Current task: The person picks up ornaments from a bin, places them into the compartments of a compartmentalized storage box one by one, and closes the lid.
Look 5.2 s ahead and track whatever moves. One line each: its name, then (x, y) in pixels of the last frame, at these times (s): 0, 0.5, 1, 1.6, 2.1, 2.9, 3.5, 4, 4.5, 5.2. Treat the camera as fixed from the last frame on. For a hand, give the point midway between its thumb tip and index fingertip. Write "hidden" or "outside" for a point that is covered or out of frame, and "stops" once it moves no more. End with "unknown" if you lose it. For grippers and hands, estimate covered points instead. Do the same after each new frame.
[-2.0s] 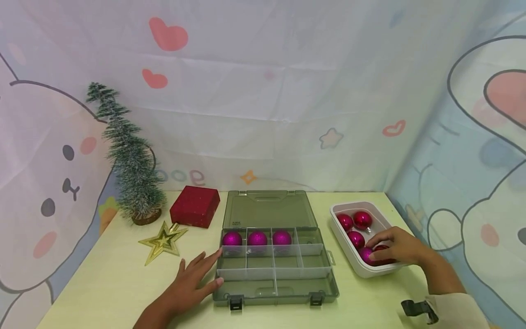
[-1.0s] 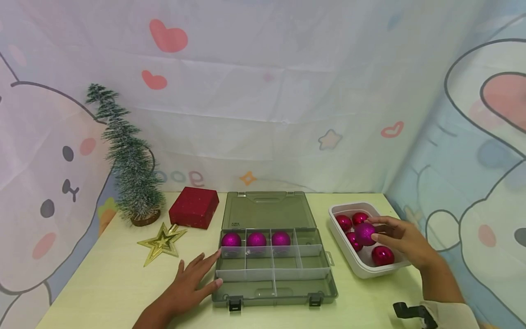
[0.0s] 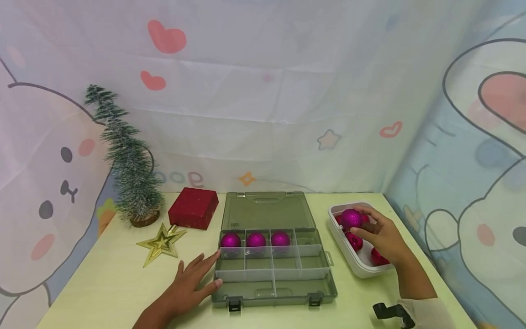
matte purple ball ornament: (352, 219) (330, 224) (317, 226) (313, 229) (309, 234) (307, 238) stops
right hand: (344, 216) (326, 221) (314, 222) (311, 223) (307, 226) (305, 230) (312, 225) (330, 221) (343, 224) (348, 232)

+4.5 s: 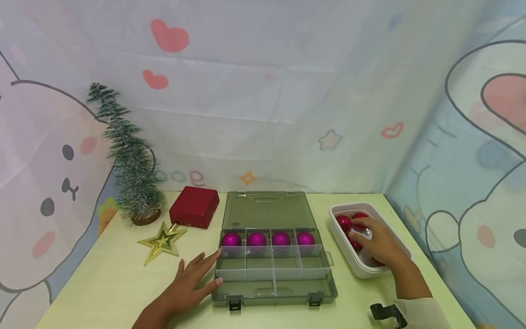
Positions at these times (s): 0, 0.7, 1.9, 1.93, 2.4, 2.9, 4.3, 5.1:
shiny magenta ball ornament: (353, 241) (353, 241) (355, 239) (355, 238) (359, 231) (360, 223) (311, 223) (273, 233)
right hand: (344, 224) (348, 233) (348, 234) (349, 233) (353, 226) (353, 218) (301, 218) (269, 228)

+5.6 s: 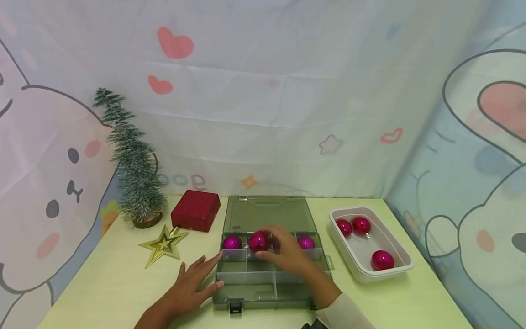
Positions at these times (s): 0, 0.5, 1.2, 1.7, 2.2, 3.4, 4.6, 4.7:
shiny magenta ball ornament: (259, 243) (242, 251) (235, 259) (234, 261) (231, 265) stops
right hand: (256, 237) (240, 245) (234, 252) (234, 253) (234, 252) (283, 235) (339, 211) (339, 211)

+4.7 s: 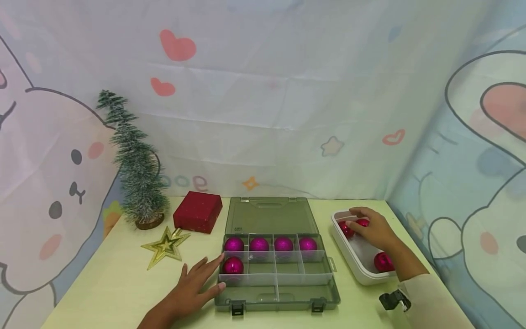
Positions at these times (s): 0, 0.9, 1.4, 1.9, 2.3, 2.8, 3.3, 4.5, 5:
shiny red ball ornament: (347, 230) (347, 230) (346, 229) (347, 229) (347, 227) (352, 223) (357, 217) (317, 226) (291, 232)
right hand: (341, 212) (339, 221) (336, 224) (335, 225) (339, 224) (346, 217) (351, 210) (313, 220) (290, 228)

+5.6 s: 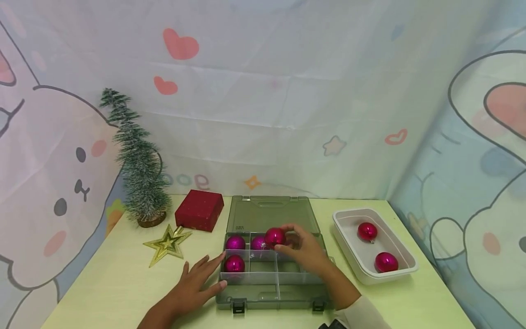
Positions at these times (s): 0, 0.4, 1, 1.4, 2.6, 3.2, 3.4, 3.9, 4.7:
shiny red ball ornament: (275, 239) (268, 248) (264, 256) (263, 260) (263, 265) stops
right hand: (275, 234) (268, 242) (263, 250) (262, 252) (269, 247) (297, 232) (314, 228) (343, 224) (374, 233)

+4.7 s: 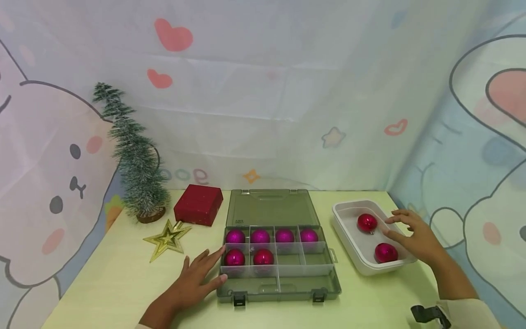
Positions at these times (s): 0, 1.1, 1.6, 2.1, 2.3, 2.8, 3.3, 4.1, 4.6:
shiny magenta ball ornament: (385, 253) (385, 254) (385, 254) (384, 236) (379, 232) (371, 227) (369, 224) (349, 224) (334, 227)
right hand: (374, 224) (374, 241) (374, 247) (375, 232) (371, 227) (363, 221) (356, 219) (341, 219) (328, 223)

